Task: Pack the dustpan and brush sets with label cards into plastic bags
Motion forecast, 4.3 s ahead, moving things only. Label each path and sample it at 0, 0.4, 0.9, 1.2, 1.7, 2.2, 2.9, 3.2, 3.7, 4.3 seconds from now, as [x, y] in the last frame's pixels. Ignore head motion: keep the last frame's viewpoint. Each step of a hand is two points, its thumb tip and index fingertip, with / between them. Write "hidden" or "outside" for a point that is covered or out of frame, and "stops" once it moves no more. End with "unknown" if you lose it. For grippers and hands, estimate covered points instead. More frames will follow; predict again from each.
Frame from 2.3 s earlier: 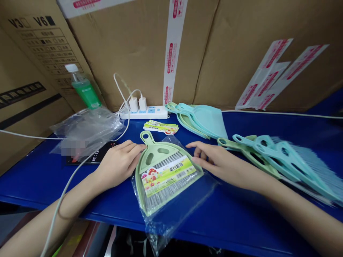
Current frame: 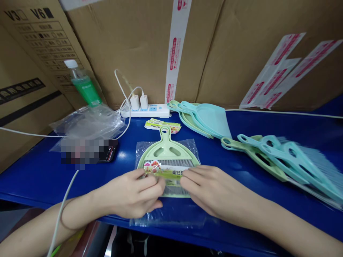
green dustpan and brush set in plastic bag: [170, 170] [170, 170] [170, 170] [172, 171] [172, 171] [179, 169] [181, 168] stops
left hand: [165, 197]/[162, 185] [164, 201]/[161, 190] [160, 197]/[164, 199] [160, 196]/[163, 197] [160, 198]/[160, 199] [160, 192]/[162, 191] [156, 188]/[162, 189] [155, 191]/[161, 190] [155, 211]/[160, 197] [154, 177]/[155, 184]
right hand: [188, 184]/[186, 194] [188, 181]/[185, 190] [188, 188]/[194, 193] [195, 153]/[195, 154] [194, 155]/[193, 155] [205, 155]/[203, 155] [203, 160]/[205, 164] [204, 241]/[198, 206] [204, 204]/[201, 211] [199, 188]/[204, 201]

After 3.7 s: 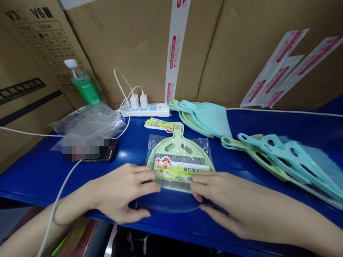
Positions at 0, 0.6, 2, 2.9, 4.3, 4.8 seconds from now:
left hand: [154, 210]/[159, 196] [152, 176]/[154, 183] [154, 175]/[154, 182] [151, 169]/[158, 176] [141, 165]/[152, 176] [140, 163]/[146, 176]
right hand: [203, 204]/[199, 210] [198, 188]/[202, 200] [204, 186]/[199, 186] [207, 183]/[196, 183] [221, 180]/[211, 193] [214, 178]/[220, 190]

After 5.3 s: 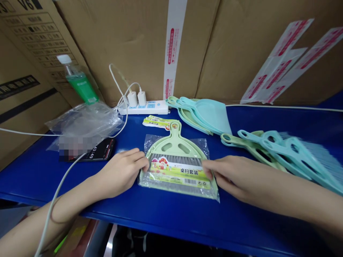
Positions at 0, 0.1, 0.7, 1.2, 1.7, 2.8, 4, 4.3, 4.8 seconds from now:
left hand: [139, 163]/[143, 174] [138, 163]/[143, 175] [148, 167]/[145, 173] [143, 166]/[145, 170] [143, 163]/[145, 168] [142, 166]/[144, 169] [148, 174]/[157, 177] [146, 172]/[149, 177] [145, 169]/[144, 175]
right hand: [207, 171]/[209, 181] [206, 172]/[207, 180] [210, 172]/[207, 175] [212, 173]/[201, 167] [210, 169]/[201, 165] [209, 171]/[199, 166] [214, 178]/[199, 186] [211, 171]/[212, 184] [205, 163]/[208, 167]

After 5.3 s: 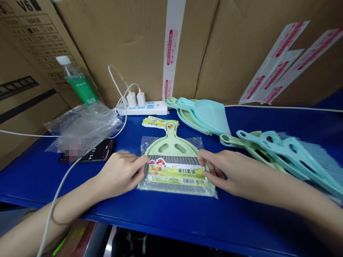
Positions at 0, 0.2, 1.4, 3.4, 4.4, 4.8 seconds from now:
green dustpan and brush set in plastic bag: [174, 165] [174, 165] [174, 166] [174, 165] [180, 162] [181, 163]
left hand: [142, 163]/[146, 167] [142, 163]/[146, 164] [142, 163]/[147, 165] [148, 173]/[150, 176] [143, 168]/[156, 163] [146, 174]/[162, 170]

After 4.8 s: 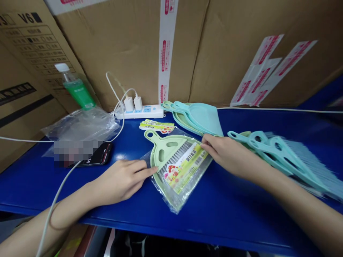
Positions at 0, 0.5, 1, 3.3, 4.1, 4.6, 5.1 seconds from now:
green dustpan and brush set in plastic bag: [177, 163] [172, 159] [175, 154] hidden hidden hidden [254, 114]
left hand: [144, 175]/[159, 171] [146, 188]/[166, 182] [144, 175]/[160, 166] [143, 175]/[155, 172] stops
right hand: [200, 144]/[205, 151] [187, 146]/[178, 137] [185, 147]/[178, 134] unknown

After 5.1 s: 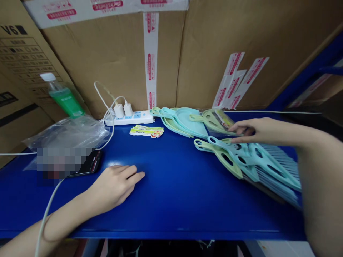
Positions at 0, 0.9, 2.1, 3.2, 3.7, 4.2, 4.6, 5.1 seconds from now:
light blue dustpan: [186, 121] [186, 121] [186, 117] [176, 117] [160, 149] [156, 155] [164, 158] [173, 198]
light blue hand brush: [266, 157] [272, 160] [235, 136] [243, 138] [219, 158] [207, 158] [198, 162] [184, 164]
left hand: [134, 179]/[144, 176] [134, 178]/[145, 176] [136, 178]/[146, 175] [136, 178]/[146, 174] [139, 186]/[151, 183] [137, 169]/[141, 156] [142, 177]/[149, 163] [142, 181]/[148, 163]
right hand: [228, 143]/[227, 137] [234, 152]/[240, 153] [188, 134]/[184, 132] [204, 140]/[188, 149] [176, 168]/[171, 182] [168, 177]/[166, 184] [173, 185]/[147, 173] [164, 191]/[147, 175]

